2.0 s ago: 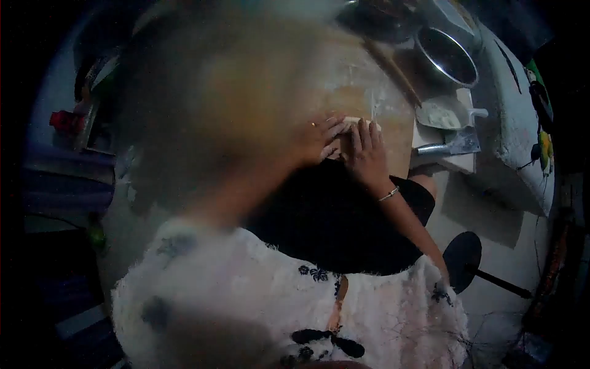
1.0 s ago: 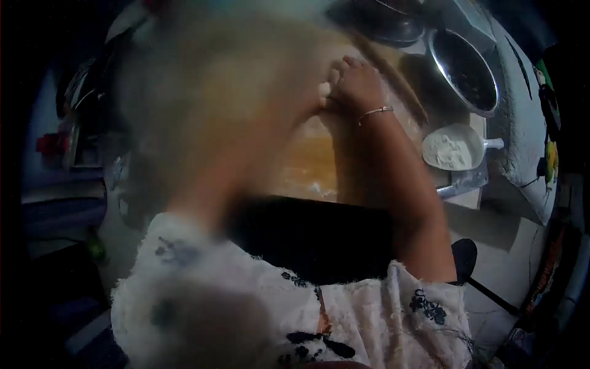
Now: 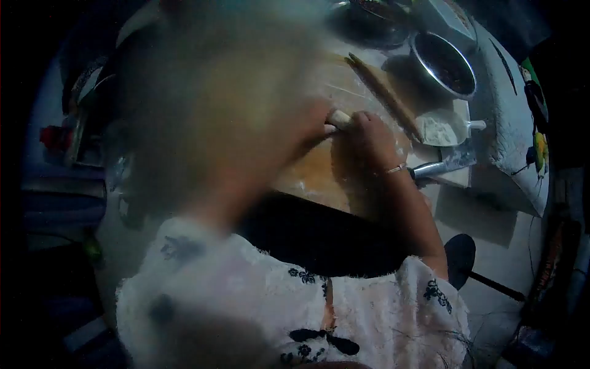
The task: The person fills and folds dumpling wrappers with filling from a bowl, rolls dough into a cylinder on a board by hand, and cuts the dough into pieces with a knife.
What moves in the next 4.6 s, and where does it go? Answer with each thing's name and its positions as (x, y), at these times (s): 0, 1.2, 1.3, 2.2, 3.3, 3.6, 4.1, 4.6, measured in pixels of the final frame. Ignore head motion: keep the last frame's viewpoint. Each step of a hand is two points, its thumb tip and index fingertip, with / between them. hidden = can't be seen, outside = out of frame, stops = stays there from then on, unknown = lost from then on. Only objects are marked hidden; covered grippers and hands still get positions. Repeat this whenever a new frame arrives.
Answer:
white dough log: (341, 120) (344, 121) (348, 128) (370, 152) (381, 154) (377, 161) (382, 156) (361, 152)
left hand: (330, 131)/(333, 109) (334, 131)/(336, 112) (335, 136)/(338, 121) (361, 156)/(359, 141) (373, 155)/(367, 145) (375, 162)/(370, 151) (361, 163)/(356, 151) (326, 156)/(328, 142)
right hand: (352, 132)/(354, 118) (344, 133)/(347, 108) (352, 143)/(353, 120) (402, 128)/(392, 139) (429, 139)/(412, 140) (430, 137)/(414, 144) (454, 144)/(438, 153) (418, 131)/(407, 139)

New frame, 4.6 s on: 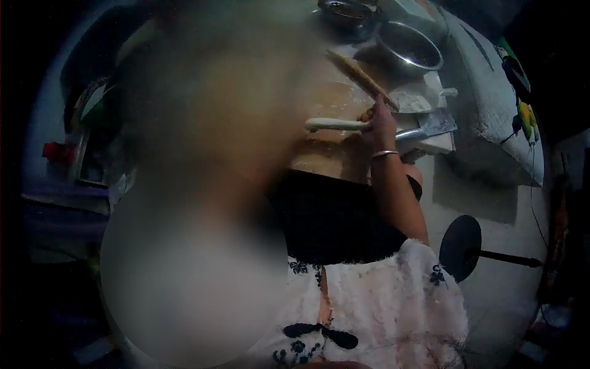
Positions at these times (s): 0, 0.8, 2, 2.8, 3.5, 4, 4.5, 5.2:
white dough log: (334, 125) (318, 120) (315, 139) (302, 110) (298, 101) (307, 127) (314, 137) (306, 113)
left hand: (303, 133)/(304, 122) (312, 119)/(308, 93) (300, 145)/(308, 135) (302, 100)/(294, 84) (297, 95)/(292, 83) (306, 141)/(304, 116) (305, 154)/(306, 129) (296, 94)/(285, 79)
right hand: (381, 97)/(373, 107) (310, 100)/(315, 84) (322, 157)/(322, 131) (304, 109)/(300, 93) (303, 96)/(302, 80) (315, 136)/(315, 113) (323, 154)/(324, 128) (316, 94)/(320, 80)

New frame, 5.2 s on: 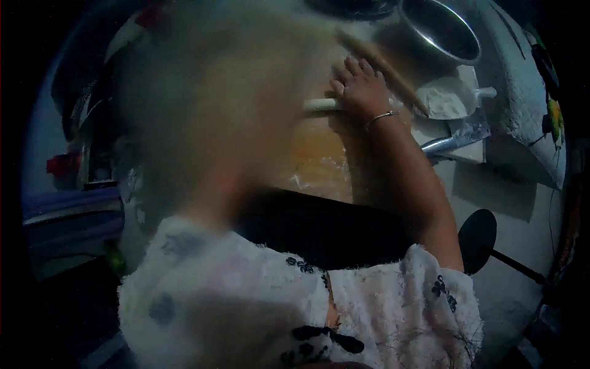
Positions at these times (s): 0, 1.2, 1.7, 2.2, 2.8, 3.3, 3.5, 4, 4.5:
white dough log: (320, 105) (326, 129) (342, 130) (352, 146) (363, 143) (361, 135) (359, 132) (339, 130) (330, 135)
left hand: (308, 82)/(296, 62) (301, 146)/(300, 120) (336, 150)/(337, 132) (343, 153)/(340, 139) (333, 159)/(332, 151) (309, 147)/(306, 139) (304, 146)/(298, 137) (278, 140)/(275, 131) (337, 148)/(335, 119)
right hand: (333, 84)/(339, 65) (358, 145)/(363, 119) (352, 118)/(336, 127) (393, 104)/(378, 122) (446, 109)/(433, 115) (466, 117)/(449, 123) (462, 114)/(447, 121) (414, 98)/(406, 107) (334, 141)/(336, 120)

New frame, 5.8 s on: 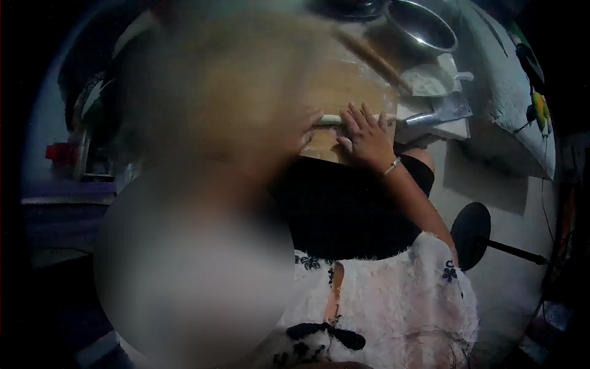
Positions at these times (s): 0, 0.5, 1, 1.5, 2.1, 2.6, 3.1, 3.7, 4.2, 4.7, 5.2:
white dough log: (327, 120) (319, 103) (315, 102) (320, 116) (319, 92) (347, 101) (366, 109) (359, 98) (367, 106) (367, 103) hidden
steel cleaver: (446, 111) (446, 111) (446, 111) (446, 111) (446, 111) (446, 111) (452, 110) (499, 128) (399, 102) (377, 114) (363, 109)
left hand: (311, 133)/(322, 112) (300, 101)/(298, 84) (291, 102)/(285, 80) (286, 134)/(292, 110) (308, 111)/(307, 88) (322, 110)/(322, 92) (372, 115)/(370, 105) (366, 103)/(360, 95) (371, 111)/(366, 104) (361, 116)/(358, 106) (348, 114)/(346, 104)
right hand: (342, 137)/(346, 110) (342, 95)/(347, 71) (347, 94)/(355, 68) (361, 132)/(368, 104) (318, 101)/(321, 75) (440, 115)/(439, 114) (427, 117)/(424, 127) (473, 152)/(474, 153) (414, 157)/(425, 125) (400, 170)/(395, 126) (385, 140)/(372, 99)

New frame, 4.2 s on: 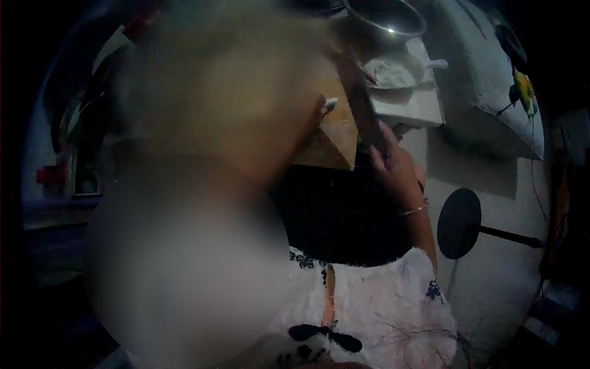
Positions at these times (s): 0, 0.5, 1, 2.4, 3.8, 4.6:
steel cleaver: (358, 97) (336, 111) (322, 108) (325, 108) (311, 118) (306, 112)
small dough piece: hidden hidden hidden hidden (307, 110) (317, 96)
left hand: (329, 109)/(324, 103) (322, 114)/(318, 105) (311, 114)/(308, 105) (304, 99)/(299, 94) (300, 122)/(297, 111) (295, 109)/(292, 105)
right hand: (372, 150)/(381, 116) (360, 165)/(349, 122) (342, 137)/(325, 97) (353, 160)/(339, 120) (343, 172)/(323, 127) (331, 160)/(314, 119)

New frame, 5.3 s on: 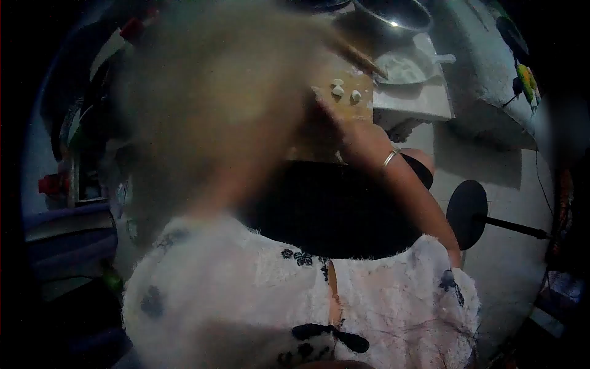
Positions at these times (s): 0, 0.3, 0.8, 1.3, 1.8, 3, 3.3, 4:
steel cleaver: (320, 102) (327, 97) (319, 114) (322, 97) (313, 108) (312, 109) (310, 106) (305, 100)
left hand: (304, 99)/(301, 94) (300, 105)/(296, 98) (303, 116)/(299, 109) (296, 110)/(297, 96) (298, 105)/(295, 98) (300, 113)/(294, 104) (294, 112)/(290, 103) (286, 97)/(285, 90)
right hand: (344, 135)/(324, 97) (349, 137)/(334, 97) (350, 163)/(331, 121) (340, 133)/(327, 90) (343, 154)/(324, 113) (344, 155)/(324, 116) (337, 148)/(314, 107) (335, 142)/(316, 105)

